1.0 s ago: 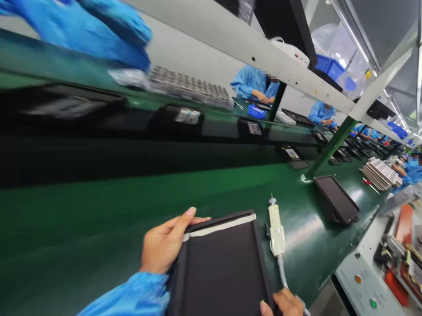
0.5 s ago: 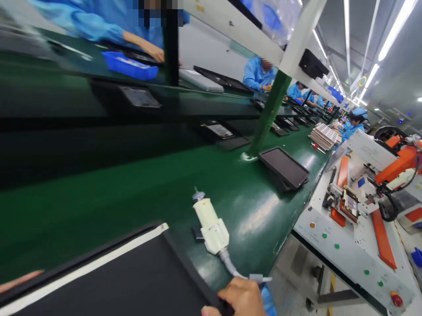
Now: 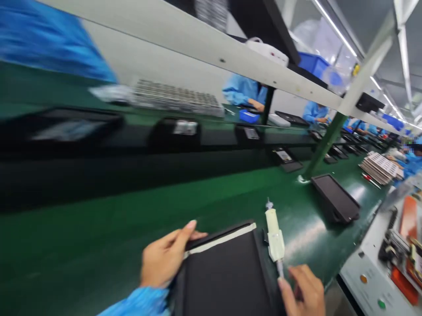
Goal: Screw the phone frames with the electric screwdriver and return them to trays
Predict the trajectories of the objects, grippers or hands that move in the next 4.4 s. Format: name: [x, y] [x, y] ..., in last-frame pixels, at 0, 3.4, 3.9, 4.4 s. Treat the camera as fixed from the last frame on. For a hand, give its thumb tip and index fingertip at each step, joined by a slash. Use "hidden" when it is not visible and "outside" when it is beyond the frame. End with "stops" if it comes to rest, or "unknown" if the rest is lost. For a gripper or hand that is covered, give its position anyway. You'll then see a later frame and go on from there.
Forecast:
phone frame with white battery: hidden [225, 273] [219, 248] [176, 240]
phone frame with white battery: hidden hidden outside [219, 307]
right hand: [282, 284]/[281, 276] outside outside/[226, 278] [197, 279]/[234, 238]

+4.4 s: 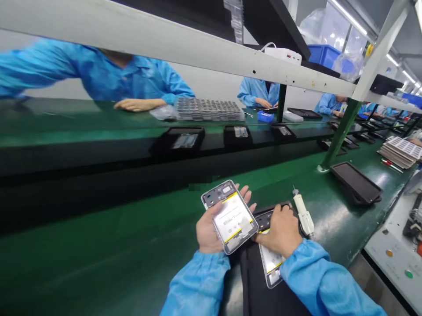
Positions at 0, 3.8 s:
plain black foam tray: [264, 285] [281, 267]
phone frame with white battery: [272, 256] [251, 231]
left hand: [223, 200]/[236, 186] [268, 291]/[259, 258]
right hand: [254, 238]/[273, 213] [338, 214]/[330, 207]

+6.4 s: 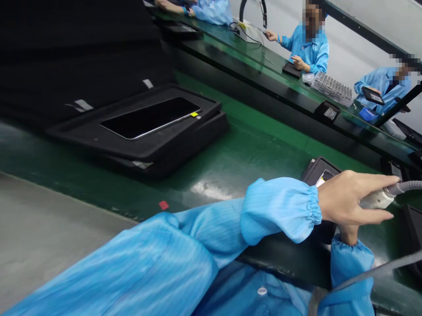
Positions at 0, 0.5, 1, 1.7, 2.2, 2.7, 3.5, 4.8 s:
white electric screwdriver: [375, 199] [369, 196] [378, 212] [378, 229] stops
plain black foam tray: [320, 176] [320, 176] [320, 176] [320, 176] [320, 176] [320, 176] [320, 201] [328, 196]
phone frame with white battery: [324, 179] [324, 179] [324, 179] [322, 195] [324, 189] [320, 191] [319, 197] [346, 204]
left hand: [389, 215]/[397, 179] [378, 212]/[384, 183] [375, 198]/[373, 172] [329, 190]/[330, 175] [329, 199]/[332, 173] [324, 178]/[319, 169] [297, 199]/[299, 188] [303, 199]/[302, 187]

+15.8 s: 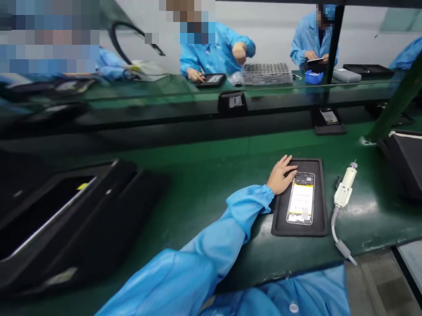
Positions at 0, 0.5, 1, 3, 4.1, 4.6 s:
white electric screwdriver: [345, 186] [345, 186] [345, 186] [310, 196] [298, 197] [298, 196]
plain black foam tray: [301, 198] [306, 198] [303, 199] [254, 187] stops
left hand: [296, 171]/[299, 167] [295, 172]/[302, 167] [287, 174]/[298, 166] [315, 212]/[307, 174] [306, 211]/[296, 182] [309, 213]/[297, 180]

